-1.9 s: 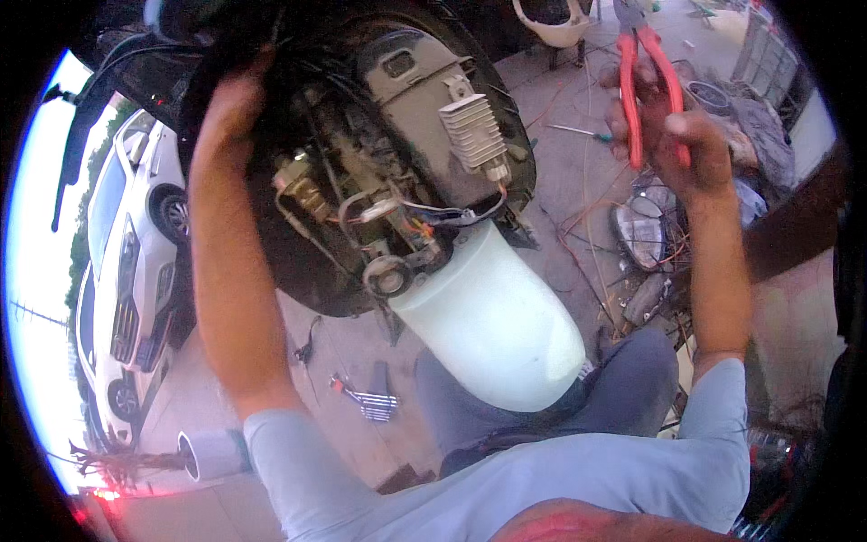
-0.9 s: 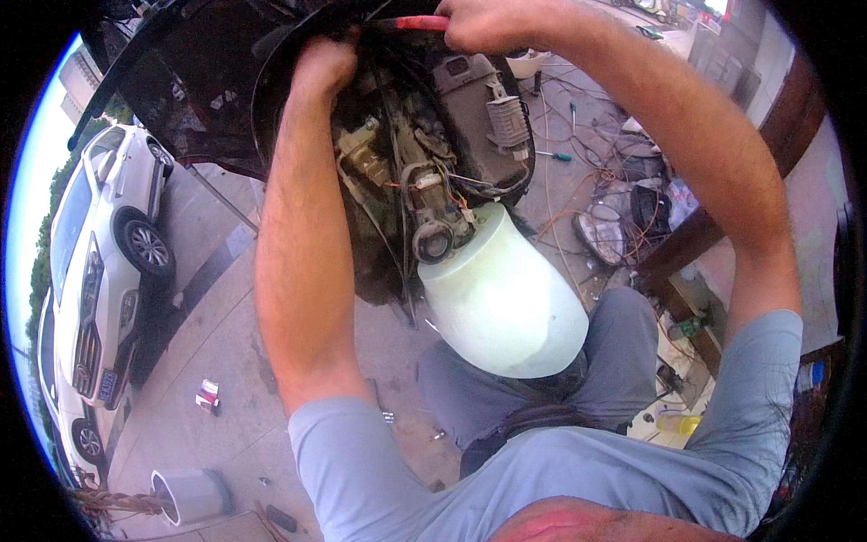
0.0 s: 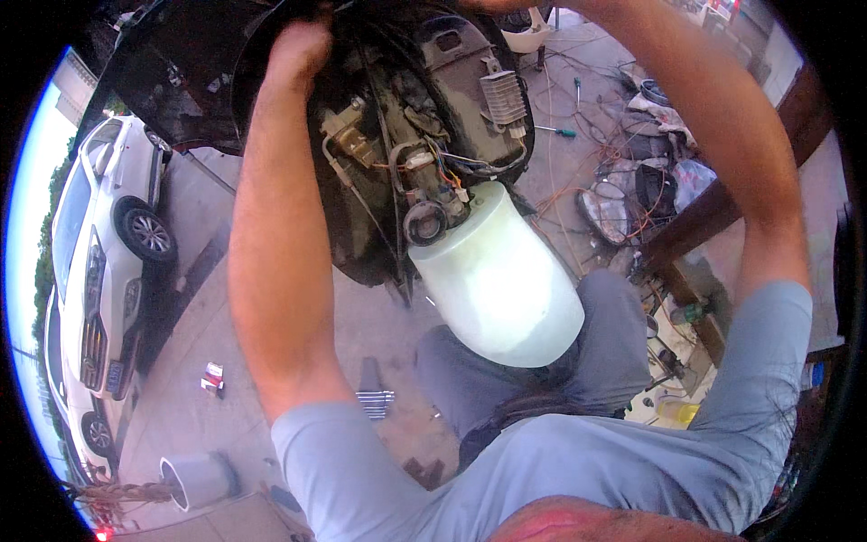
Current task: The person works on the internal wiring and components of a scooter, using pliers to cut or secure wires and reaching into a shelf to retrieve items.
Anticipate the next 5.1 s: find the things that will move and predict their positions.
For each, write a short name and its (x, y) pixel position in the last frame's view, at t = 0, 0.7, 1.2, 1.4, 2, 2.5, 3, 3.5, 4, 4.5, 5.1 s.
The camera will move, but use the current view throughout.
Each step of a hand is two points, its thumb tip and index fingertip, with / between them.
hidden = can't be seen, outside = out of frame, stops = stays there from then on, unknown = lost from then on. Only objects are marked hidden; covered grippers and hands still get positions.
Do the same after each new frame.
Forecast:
red-handled pliers: hidden (449, 2) (542, 87) (573, 197) (565, 284) (465, 398) (553, 312) (569, 265) (583, 241) (563, 68) outside
scooter steering assembly with white front fender: (497, 279) (497, 279) (504, 281) (503, 277) (488, 290) (490, 283) (505, 274) (506, 270) (510, 270) (487, 287) (483, 289)
left hand: (326, 9)/(317, 6) (335, 14)/(314, 36) (300, 28)/outside (299, 30)/(291, 1) (275, 28)/(274, 2) (267, 36)/(268, 8) (261, 29)/(261, 4) (273, 29)/(274, 8) (282, 21)/outside (347, 10)/outside (310, 16)/(292, 22)
right hand: outside/(474, 1) (482, 20)/(471, 21) (531, 126)/(543, 122) (563, 217)/(562, 216) (550, 300)/(557, 274) (503, 406)/(487, 391) (565, 331)/(565, 315) (567, 288)/(568, 267) (575, 259)/(580, 255) (556, 93)/(548, 54) (420, 14)/outside

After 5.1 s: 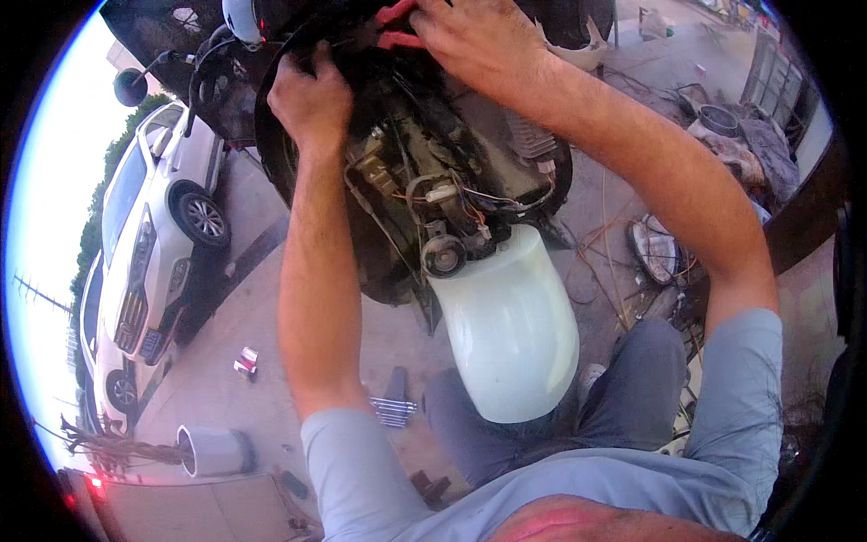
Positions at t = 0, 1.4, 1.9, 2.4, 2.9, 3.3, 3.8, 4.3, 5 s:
red-handled pliers: (390, 27) (386, 32) (602, 379) (627, 461) (607, 507) hidden hidden hidden hidden
teal-handled needle-nose pliers: hidden hidden hidden (636, 441) (635, 437) (674, 238) (467, 48) (387, 23) (362, 30)
right hand: (430, 37)/(423, 4) (396, 14)/outside (487, 100)/(501, 82) (620, 460)/(621, 468) (630, 456)/(635, 448) (693, 279)/(694, 258) (512, 84)/(509, 61) (440, 34)/(445, 12) (397, 32)/(396, 12)

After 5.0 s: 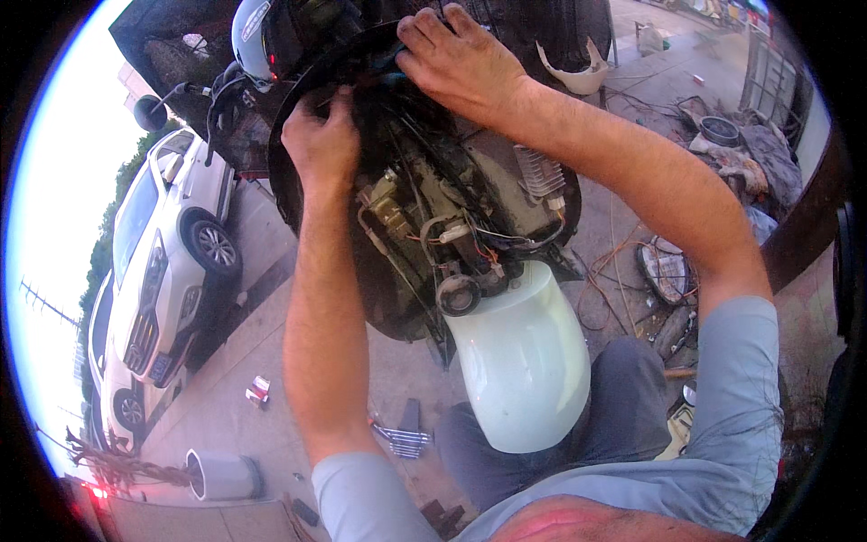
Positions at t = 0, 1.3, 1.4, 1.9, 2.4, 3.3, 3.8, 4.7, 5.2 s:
scooter steering assembly with white front fender: (519, 359) (519, 359) (519, 359) (519, 359) (546, 341) (544, 365) stops
wiring bundle with black cover: hidden (453, 164) (453, 164) (453, 164) (453, 164) (443, 169) (456, 172) (415, 192) (413, 187)
left hand: (342, 88)/(333, 88) (348, 387)/(335, 376) (371, 385)/(357, 371) (498, 409)/(488, 400) (570, 433)/(574, 409) (472, 190)/(431, 157) (484, 192)/(450, 149) (446, 203)/(421, 178) (460, 196)/(424, 167)
right hand: (423, 70)/(421, 49) (669, 391)/(676, 386) (669, 426)/(675, 424) (664, 444)/(667, 443) (683, 314)/(684, 303) (494, 143)/(485, 102) (398, 106)/(400, 77) (376, 108)/(382, 104) (424, 154)/(415, 102)

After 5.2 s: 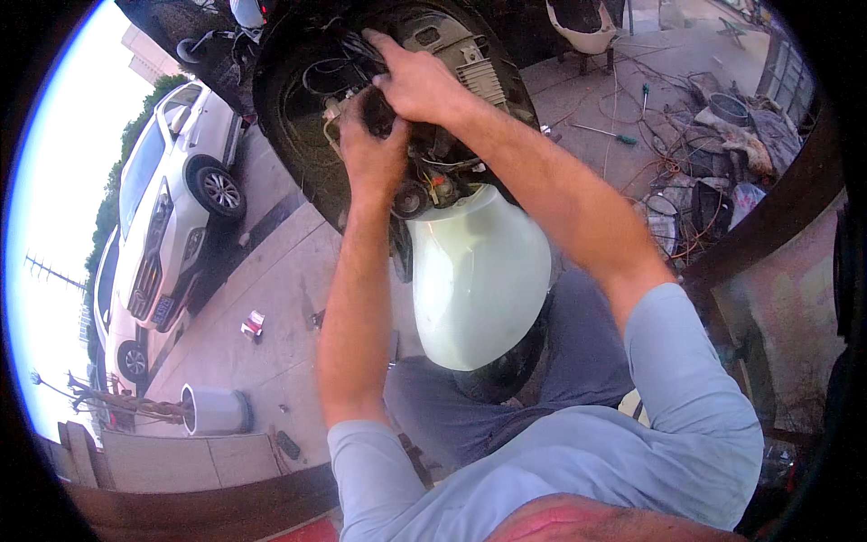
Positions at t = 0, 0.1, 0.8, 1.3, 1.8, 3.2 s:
scooter steering assembly with white front fender: (480, 278) (480, 278) (480, 278) (480, 278) (480, 278) (498, 261)
wiring bundle with black cover: (378, 112) (366, 115) (400, 119) (402, 124) (400, 79) (436, 101)
left hand: (406, 112)/(377, 90) (384, 107)/(349, 89) (370, 55)/(331, 41) (379, 81)/(366, 53) (393, 62)/(385, 35) (398, 53)/(352, 57)
right hand: (379, 80)/(374, 38) (382, 85)/(371, 46) (392, 144)/(394, 91) (397, 142)/(400, 92) (404, 106)/(415, 77) (532, 319)/(502, 286)

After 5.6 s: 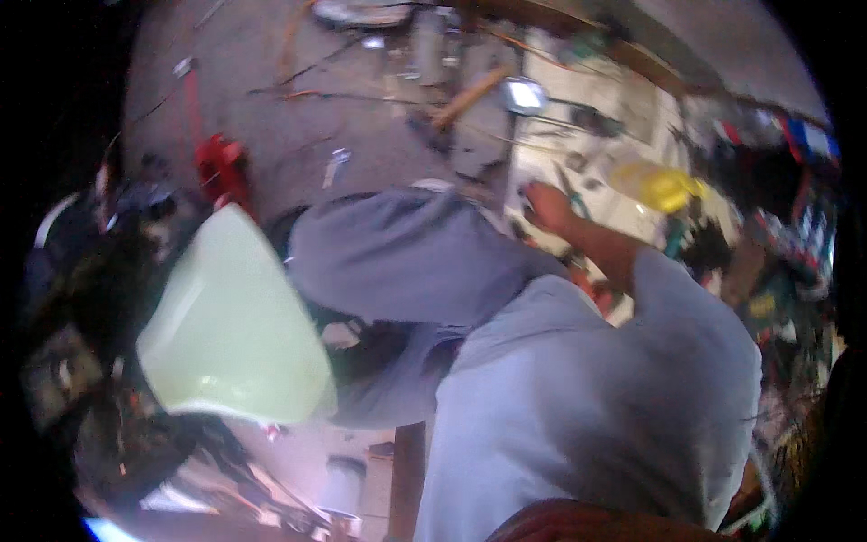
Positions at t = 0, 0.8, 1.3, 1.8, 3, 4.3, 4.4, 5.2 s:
scooter steering assembly with white front fender: (233, 325) (233, 325) (233, 325) (233, 325) (233, 325) (240, 330) (240, 329) (254, 304)
wiring bundle with black cover: hidden (109, 505) (103, 503) (119, 506) (108, 471) (116, 511) stops
right hand: (536, 214)/(530, 196) (114, 462)/(67, 442) (92, 459)/(78, 451) (127, 468)/(97, 462) unknown

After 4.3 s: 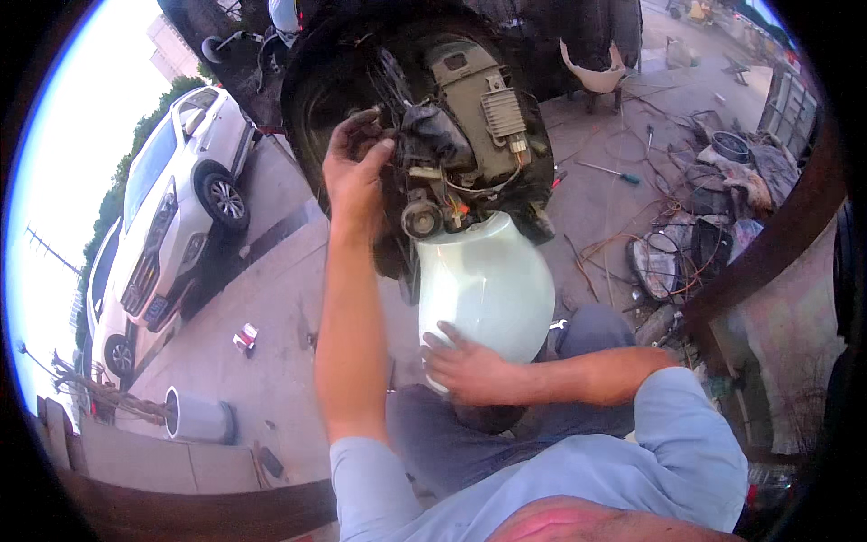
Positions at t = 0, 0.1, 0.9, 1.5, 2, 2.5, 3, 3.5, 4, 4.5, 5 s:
scooter steering assembly with white front fender: (485, 295) (483, 295) (492, 302) (510, 291) (481, 306) (489, 304) (489, 305) (483, 300) stops
wiring bundle with black cover: (433, 133) (433, 133) (433, 133) (433, 133) (433, 133) (445, 135) (437, 134) (404, 121) (397, 122) (452, 104) (430, 106)
left hand: (391, 138)/(372, 113) (379, 149)/(362, 126) (445, 327)/(448, 311) (490, 353)/(461, 321) (415, 318)/(423, 313) (466, 344)/(437, 325) (469, 354)/(439, 331) (455, 351)/(432, 332) (435, 342)/(411, 326) (387, 112)/(365, 100) (406, 100)/(390, 90)
right hand: (455, 394)/(433, 369) (459, 394)/(436, 366) (548, 294)/(562, 264) (557, 248)/(541, 268) (541, 274)/(551, 245) (470, 159)/(487, 136) (446, 159)/(459, 125) (426, 123)/(424, 80) (418, 137)/(434, 100) (440, 130)/(475, 103) (439, 134)/(457, 109)

